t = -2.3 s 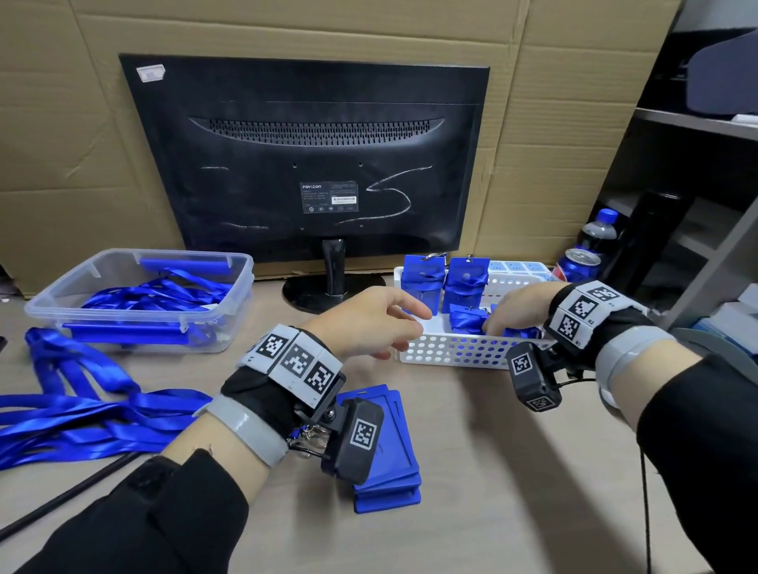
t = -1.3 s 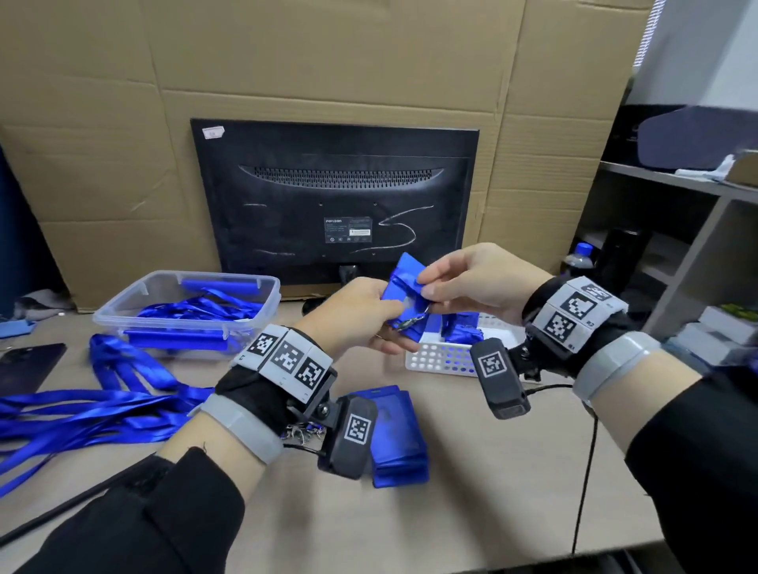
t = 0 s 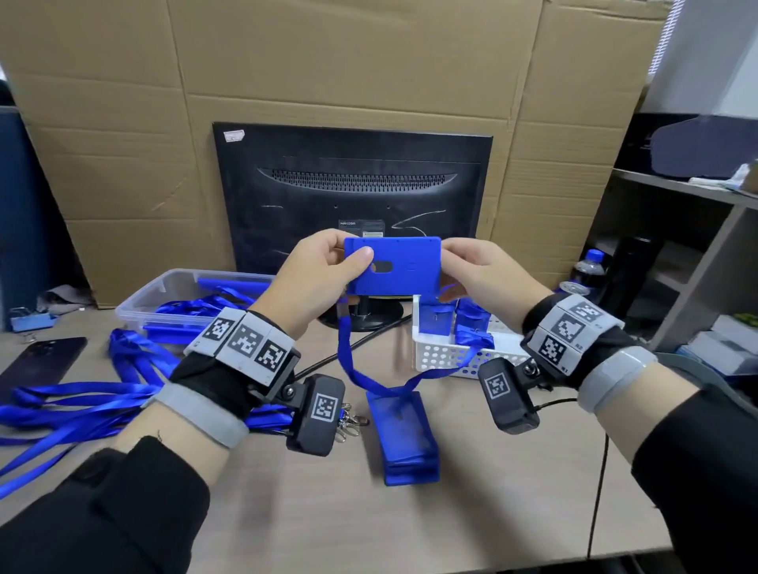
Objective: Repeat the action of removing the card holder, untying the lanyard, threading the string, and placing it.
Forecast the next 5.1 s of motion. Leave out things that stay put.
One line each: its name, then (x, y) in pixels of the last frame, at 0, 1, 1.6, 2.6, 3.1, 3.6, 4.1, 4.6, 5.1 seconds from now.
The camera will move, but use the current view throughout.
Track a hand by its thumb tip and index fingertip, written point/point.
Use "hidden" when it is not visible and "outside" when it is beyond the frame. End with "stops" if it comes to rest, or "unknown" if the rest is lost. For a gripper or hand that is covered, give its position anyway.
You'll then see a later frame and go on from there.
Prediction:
blue card holder: (393, 266) (382, 296) (373, 299) (385, 300) (376, 319) (403, 414) (407, 421) stops
blue lanyard: (377, 383) (434, 371) (467, 373) (463, 377) (443, 374) (445, 373) (412, 317) (202, 268) (221, 398)
left hand: (365, 251)/(363, 254) (393, 286)/(384, 285) (381, 291)/(373, 291) (389, 291)/(384, 292) (355, 331)/(366, 328) (388, 428)/(386, 418) (428, 339)/(425, 345) (201, 279)/(205, 281) (227, 384)/(235, 342)
right hand: (438, 254)/(418, 259) (405, 290)/(393, 292) (415, 298)/(418, 303) (427, 302)/(430, 303) (426, 279)/(429, 288) (426, 272)/(430, 283) (430, 247)/(424, 238) (335, 316)/(334, 310) (340, 356)/(339, 354)

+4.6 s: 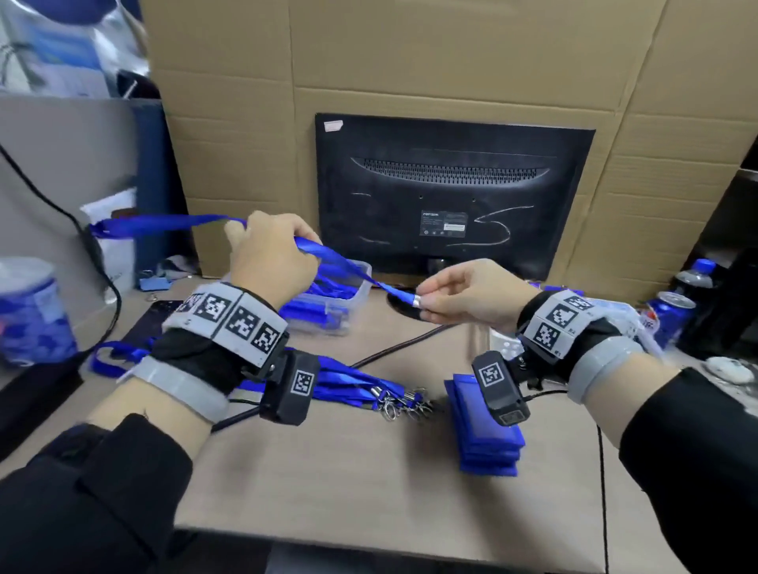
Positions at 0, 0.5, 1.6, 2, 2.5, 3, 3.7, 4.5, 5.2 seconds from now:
blue lanyard: (310, 246) (315, 366) hidden hidden hidden hidden hidden hidden hidden
blue card holder: hidden hidden (554, 338) (554, 330) (536, 281) (503, 295) (498, 315) (506, 312) (504, 297)
blue lanyard: hidden hidden (550, 338) (551, 329) (517, 270) (498, 282) (503, 310) (510, 306) (490, 355)
left hand: (307, 256)/(312, 258) (321, 354)/(328, 317) (495, 325)/(505, 316) (493, 319)/(504, 311) (530, 291)/(506, 248) (483, 305)/(499, 283) (473, 321)/(498, 310) (488, 317)/(509, 308) (473, 297)/(487, 284)
right hand: (424, 302)/(422, 296) (422, 342)/(420, 340) (554, 356)/(585, 350) (560, 356)/(583, 362) (532, 284)/(543, 289) (514, 263)/(524, 252) (507, 281)/(520, 307) (514, 286)/(521, 314) (539, 258)/(553, 273)

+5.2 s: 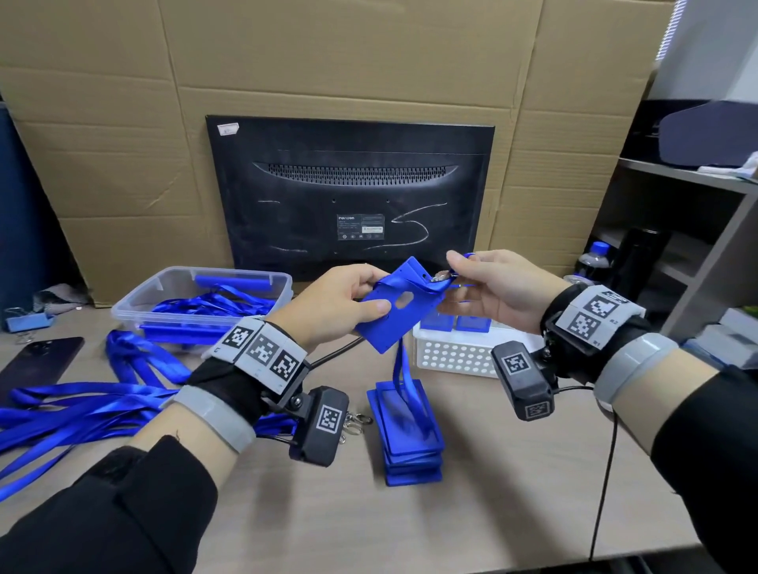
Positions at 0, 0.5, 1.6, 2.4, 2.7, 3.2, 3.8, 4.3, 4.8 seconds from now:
blue card holder: (399, 305) (395, 300) (373, 298) (389, 297) (399, 302) (406, 328) (408, 418) stops
blue lanyard: (405, 361) (410, 348) (442, 382) (439, 375) (446, 376) (447, 382) (421, 373) (425, 364) (303, 252)
left hand: (382, 304)/(396, 288) (370, 304)/(370, 267) (355, 280)/(365, 272) (374, 286)/(381, 277) (379, 290)/(391, 283) (427, 332)/(414, 318) (397, 381)/(390, 388) (409, 360)/(398, 346) (287, 259)/(290, 256)
right hand: (443, 258)/(456, 272) (448, 264)/(473, 267) (421, 312)/(413, 305) (432, 300)/(426, 308) (442, 301)/(421, 305) (425, 288)/(422, 301) (393, 387)/(404, 385) (402, 301)/(389, 293) (379, 252)/(388, 227)

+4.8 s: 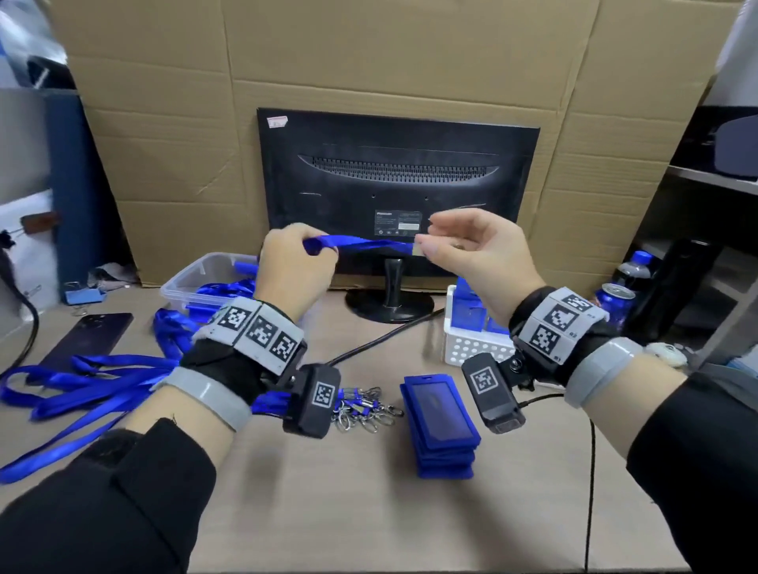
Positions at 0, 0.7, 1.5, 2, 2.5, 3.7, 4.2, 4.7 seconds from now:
blue card holder: (441, 411) (441, 411) (442, 415) (441, 416) (445, 420) (462, 412) stops
blue lanyard: (349, 244) (273, 381) hidden hidden hidden hidden hidden hidden
blue card holder: (468, 308) (468, 308) (468, 308) (468, 308) (468, 308) (478, 301) (469, 302) (470, 276)
blue lanyard: (468, 298) (468, 298) (468, 298) (468, 298) (468, 298) (477, 294) (468, 298) (470, 272)
left hand: (332, 250)/(335, 247) (263, 370)/(256, 351) (458, 386)/(458, 430) (463, 372)/(443, 430) (456, 357)/(445, 401) (463, 289)/(469, 295) (448, 293)/(459, 289) (441, 286)/(435, 276)
right hand: (424, 247)/(434, 223) (380, 355)/(371, 346) (447, 392)/(450, 392) (428, 414)/(426, 403) (430, 422)/(432, 392) (509, 289)/(502, 289) (482, 297)/(480, 279) (464, 250)/(476, 259)

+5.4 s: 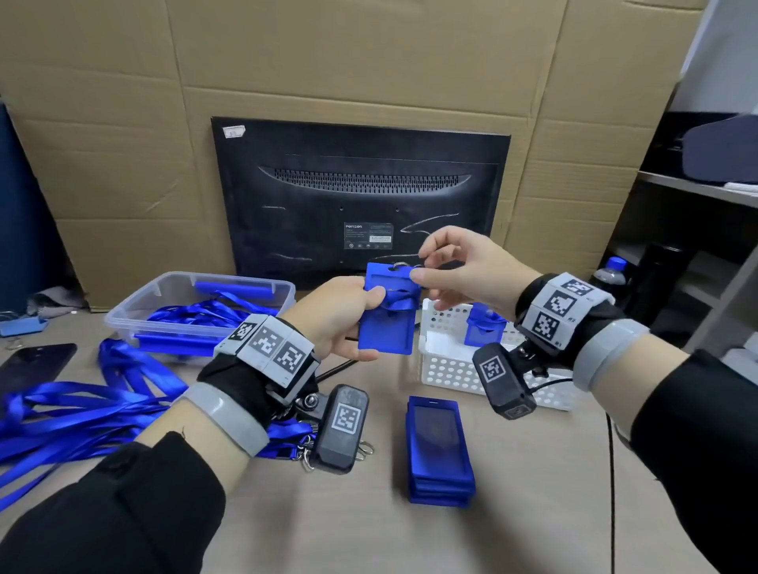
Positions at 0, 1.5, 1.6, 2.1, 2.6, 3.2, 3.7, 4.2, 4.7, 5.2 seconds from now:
blue card holder: (388, 309) (356, 318) (345, 317) (354, 303) (360, 304) (359, 315) (366, 312) (395, 332) (437, 427) (439, 443)
blue lanyard: (396, 292) (430, 308) (429, 310) (408, 366) (443, 343) (461, 348) (452, 346) (458, 348) (432, 373) (400, 313)
left hand: (382, 291)/(396, 296) (332, 314)/(356, 305) (322, 308)/(354, 302) (337, 275)/(368, 277) (358, 291)/(357, 285) (357, 299)/(362, 295) (366, 295)/(370, 294) (381, 322)/(393, 324) (414, 407)/(413, 400) (431, 321)/(411, 313)
right hand: (413, 274)/(421, 265) (487, 257)/(475, 251) (480, 259)/(464, 259) (374, 303)/(378, 315) (400, 309)/(391, 308) (399, 315)/(396, 316) (410, 302)/(401, 314) (410, 284)/(410, 302) (430, 378)/(428, 376) (404, 267)/(409, 268)

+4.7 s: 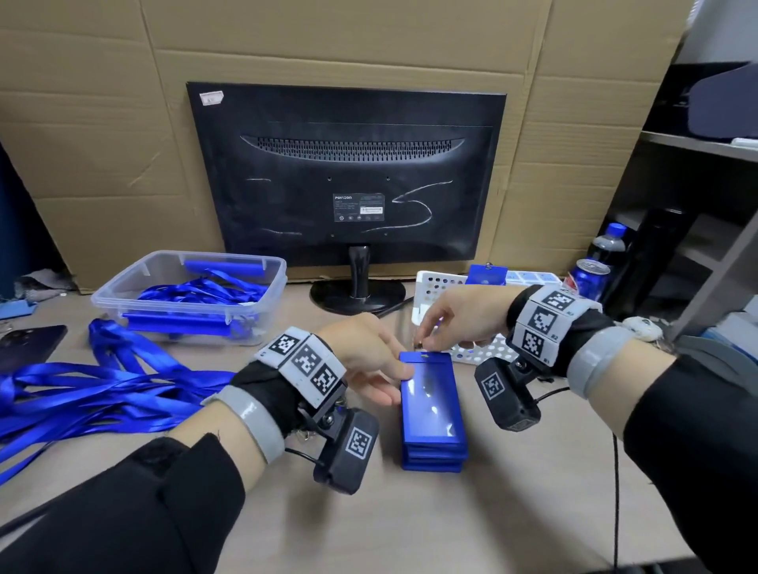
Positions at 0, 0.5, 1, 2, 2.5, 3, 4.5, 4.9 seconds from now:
blue card holder: (430, 396) (432, 412) stops
blue lanyard: (423, 342) (387, 281) (211, 278) hidden hidden hidden hidden hidden
blue card holder: (486, 277) (486, 277) (486, 277) (474, 285) (450, 260) (363, 257) stops
blue lanyard: hidden hidden hidden (480, 284) (459, 267) (375, 279) (400, 289) (416, 273)
left hand: (407, 377)/(406, 371) (422, 291)/(402, 283) (161, 272)/(189, 251) (395, 289)/(413, 272) (411, 270)/(418, 252) (378, 263)/(378, 274) (364, 281)/(380, 269) (352, 276)/(366, 267)
right hand: (423, 348)/(421, 346) (392, 233)/(397, 234) (308, 298)/(313, 291) (483, 292)/(480, 268) (468, 253)/(473, 254) (383, 261)/(394, 254) (385, 259)/(375, 252) (414, 245)/(410, 269)

